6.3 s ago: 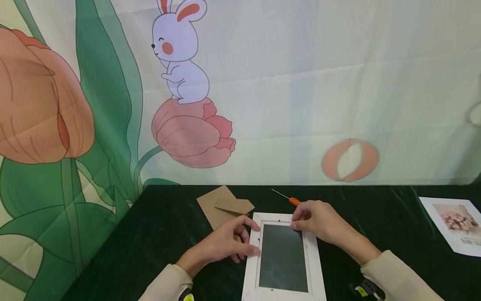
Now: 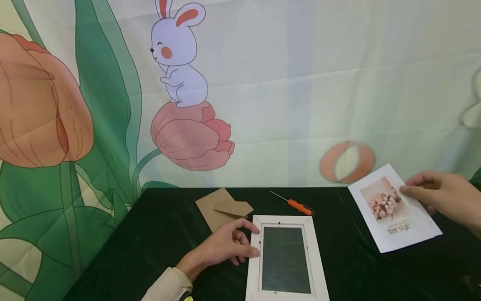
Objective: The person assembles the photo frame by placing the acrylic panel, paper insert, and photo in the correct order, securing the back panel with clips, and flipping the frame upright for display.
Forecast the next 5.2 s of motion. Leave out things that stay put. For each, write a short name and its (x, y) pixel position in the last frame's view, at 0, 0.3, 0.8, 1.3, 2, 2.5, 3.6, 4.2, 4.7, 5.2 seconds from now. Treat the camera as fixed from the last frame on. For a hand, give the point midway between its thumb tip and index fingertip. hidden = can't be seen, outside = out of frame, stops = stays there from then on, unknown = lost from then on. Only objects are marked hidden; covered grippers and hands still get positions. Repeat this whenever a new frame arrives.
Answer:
flower photo print: (392, 209) (363, 216) (327, 224) (306, 226) (306, 238) (301, 242) (294, 247) (306, 239) (298, 249) (311, 243)
right hand: (392, 184) (361, 192) (323, 196) (304, 193) (303, 203) (297, 206) (290, 213) (303, 214) (299, 220) (305, 215)

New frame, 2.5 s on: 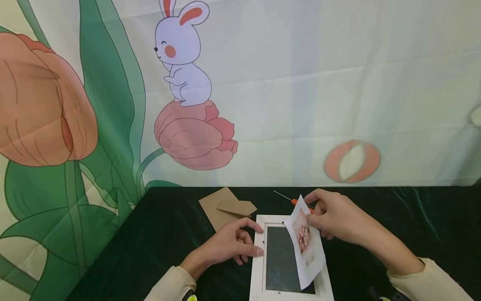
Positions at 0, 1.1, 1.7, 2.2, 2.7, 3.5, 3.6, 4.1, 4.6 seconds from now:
flower photo print: (305, 242) (298, 247) (310, 239) (302, 249) (315, 243) (314, 241) (316, 241) (307, 255) (292, 253)
right hand: (301, 206) (294, 213) (307, 214) (303, 219) (309, 215) (306, 213) (308, 212) (294, 220) (285, 224)

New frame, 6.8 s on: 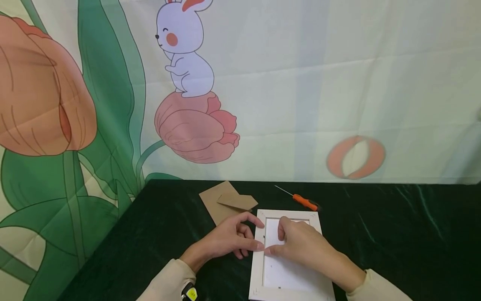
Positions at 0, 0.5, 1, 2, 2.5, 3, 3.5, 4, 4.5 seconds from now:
right hand: (271, 237) (272, 237) (277, 224) (272, 189) (260, 185) (252, 191) (245, 193) (243, 197) (243, 200)

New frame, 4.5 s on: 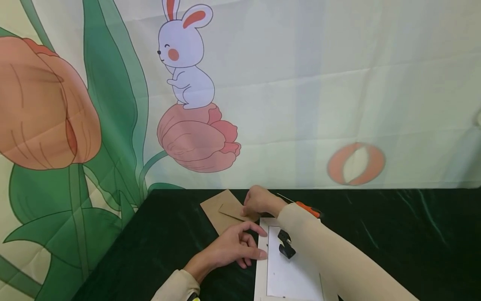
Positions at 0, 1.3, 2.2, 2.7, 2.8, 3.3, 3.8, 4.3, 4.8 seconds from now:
brown backing board with stand: (228, 212) (226, 210) (230, 189) (245, 185) (254, 190) (281, 210) (291, 232) (289, 244) (291, 245)
right hand: (245, 208) (239, 202) (240, 182) (263, 183) (268, 188) (296, 210) (306, 229) (303, 239) (305, 241)

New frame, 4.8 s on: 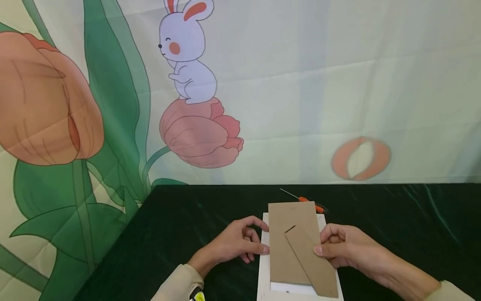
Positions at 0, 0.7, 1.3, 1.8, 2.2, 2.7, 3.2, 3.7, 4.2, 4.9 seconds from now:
brown backing board with stand: (295, 242) (296, 251) (296, 253) stops
right hand: (310, 237) (312, 246) (315, 249) (314, 251) (312, 251) (311, 251) (310, 252) (313, 250) (313, 226) (306, 215)

